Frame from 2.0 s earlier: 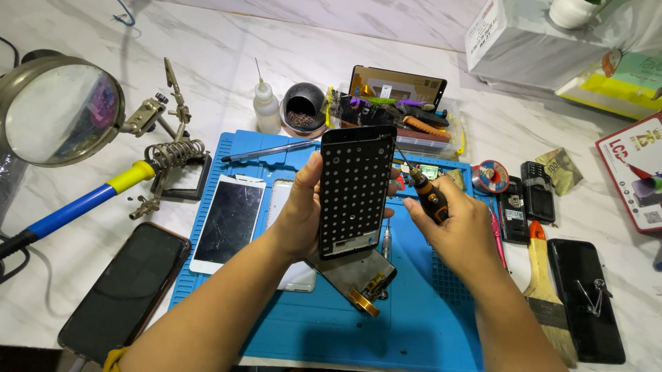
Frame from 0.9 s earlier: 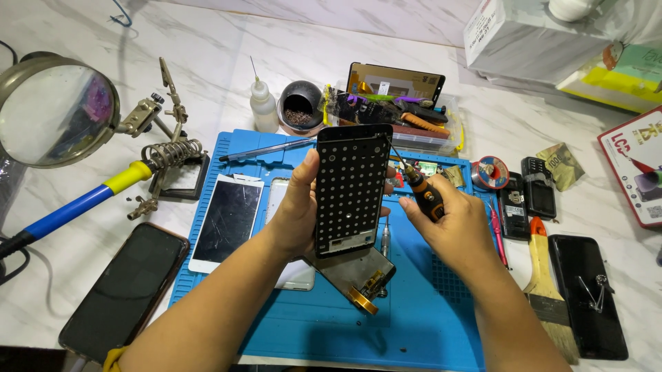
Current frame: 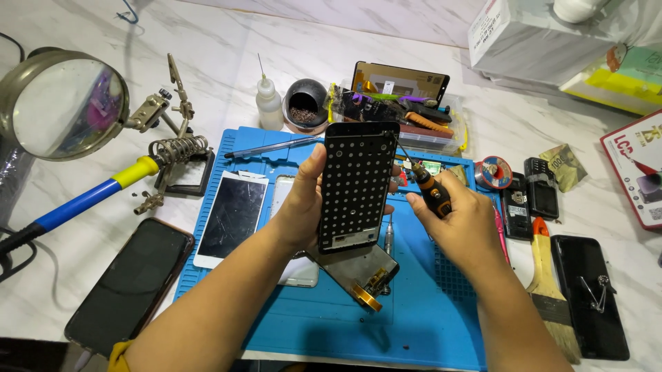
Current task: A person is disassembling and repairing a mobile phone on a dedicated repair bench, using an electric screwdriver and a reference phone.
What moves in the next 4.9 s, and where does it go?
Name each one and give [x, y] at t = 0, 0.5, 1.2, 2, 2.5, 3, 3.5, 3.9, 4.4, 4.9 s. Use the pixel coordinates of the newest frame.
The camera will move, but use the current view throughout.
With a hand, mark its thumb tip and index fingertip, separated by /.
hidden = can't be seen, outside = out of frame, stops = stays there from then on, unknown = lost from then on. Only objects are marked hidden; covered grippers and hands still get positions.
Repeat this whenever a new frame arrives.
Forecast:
left hand: [320, 148]/[391, 154] [325, 147]/[389, 154] [326, 146]/[388, 153] [320, 142]/[388, 155] [324, 144]/[390, 156] [324, 144]/[387, 160] [335, 143]/[389, 169] [337, 143]/[386, 170] [330, 160]/[371, 147] [331, 155]/[372, 158]
right hand: [410, 197]/[429, 202] [406, 198]/[427, 203] [405, 198]/[427, 205] [414, 196]/[434, 198] [411, 198]/[434, 202] [409, 198]/[431, 200] [411, 198]/[435, 197] [411, 196]/[434, 196] [411, 195]/[421, 179] [410, 192]/[416, 170]

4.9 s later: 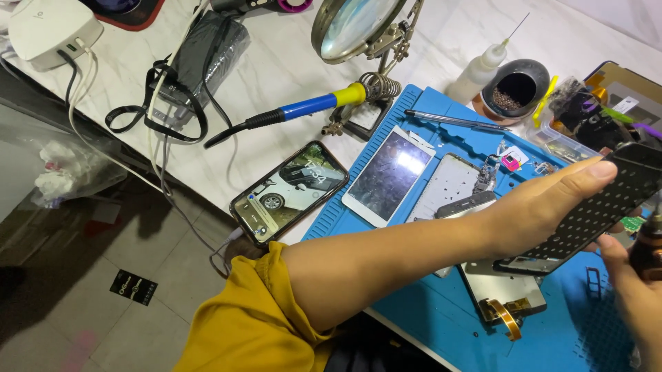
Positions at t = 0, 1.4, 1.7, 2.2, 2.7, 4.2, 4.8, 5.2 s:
black phone frame with white dots: [592, 215] [623, 196] [602, 211] [584, 210] [606, 204] [609, 224] outside [660, 236]
orange and black electric screwdriver: [650, 251] outside outside outside outside [604, 232] [588, 221] [588, 221]
left hand: [605, 166]/[628, 187] [616, 187]/[640, 191] [616, 176]/[632, 193] [586, 166]/[627, 185] [579, 149]/outside [584, 179]/[652, 208] [477, 294]/[505, 211] [254, 224]/[253, 173]
right hand: [600, 236]/[617, 214] outside outside outside outside [619, 245]/[642, 239] outside outside

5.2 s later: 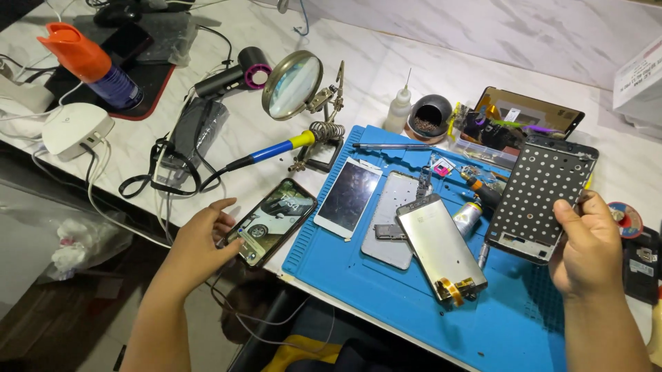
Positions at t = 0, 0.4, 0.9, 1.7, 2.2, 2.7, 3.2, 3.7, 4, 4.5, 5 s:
left hand: [241, 241]/[237, 203] [241, 225]/[246, 212] [259, 238]/[251, 204] [282, 249]/[261, 183] [252, 221]/[257, 198] [257, 241]/[271, 220] [250, 228]/[273, 207] [256, 230]/[278, 217] [261, 231]/[279, 219] [254, 229]/[270, 208] [245, 227]/[267, 215]
right hand: [560, 203]/[563, 188] [558, 202]/[560, 190] [557, 204]/[560, 191] [569, 204]/[570, 187] [574, 204]/[575, 189] [570, 205]/[571, 190] [568, 206]/[570, 192] [567, 206]/[566, 190] stops

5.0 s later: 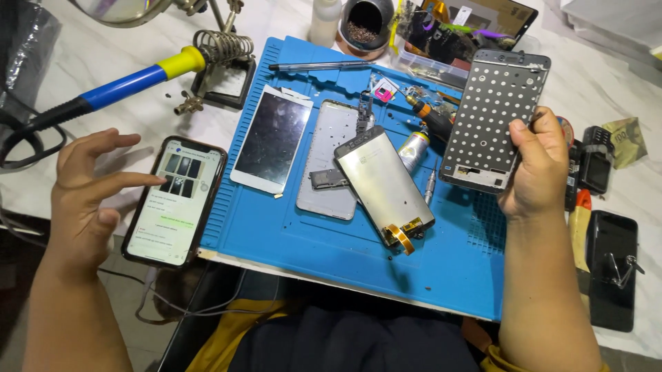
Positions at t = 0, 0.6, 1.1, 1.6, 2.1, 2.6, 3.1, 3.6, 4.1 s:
left hand: [110, 212]/[156, 182] [91, 206]/[147, 176] [116, 201]/[162, 171] [110, 200]/[157, 168] [114, 199]/[161, 172] [122, 199]/[161, 186] [119, 200]/[160, 189] [123, 197]/[162, 178] [114, 202]/[157, 165]

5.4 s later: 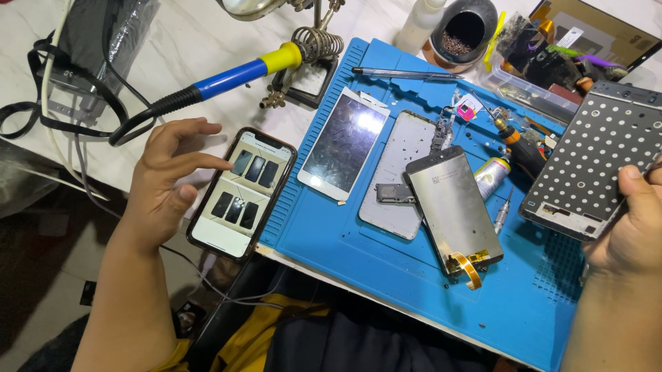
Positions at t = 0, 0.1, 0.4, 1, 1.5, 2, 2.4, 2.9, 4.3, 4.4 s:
left hand: [187, 187]/[231, 170] [189, 187]/[230, 170] [192, 190]/[230, 175] [190, 188]/[210, 194] [191, 186]/[215, 191] [205, 184]/[227, 185] [201, 188]/[224, 185] [203, 192]/[224, 182] [209, 237]/[212, 127] [208, 235]/[214, 127]
right hand: [626, 172]/[636, 138] [626, 171]/[637, 137] [624, 173]/[635, 136] [628, 172]/[642, 142] [629, 175]/[649, 139] [633, 173]/[648, 139] [635, 175]/[648, 142] [636, 175]/[649, 142] [636, 166]/[632, 149] [639, 167]/[638, 149]

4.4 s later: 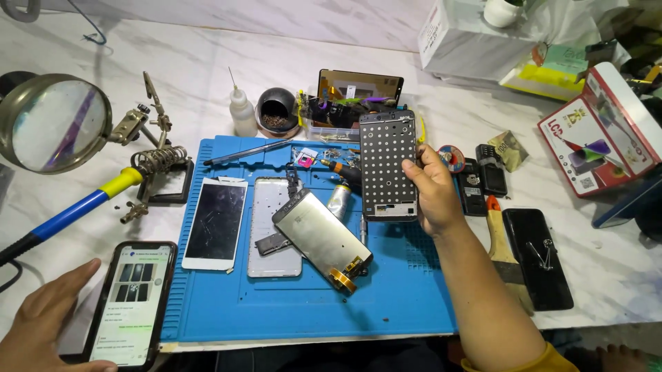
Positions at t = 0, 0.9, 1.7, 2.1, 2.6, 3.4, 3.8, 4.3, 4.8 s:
left hand: [119, 363]/[96, 257] outside/[98, 265] [107, 314]/[102, 262] [99, 283]/[90, 289] [94, 276]/[105, 272] [95, 293]/[119, 279] [92, 289]/[123, 279] [72, 292]/[107, 276] [308, 355]/[281, 355]
right hand: [406, 163]/[403, 152] [405, 164]/[401, 149] [403, 163]/[399, 150] [405, 163]/[401, 152] [403, 165]/[398, 152] [393, 172]/[396, 158] [392, 173]/[392, 155] [394, 173]/[394, 158] [399, 172]/[399, 157]

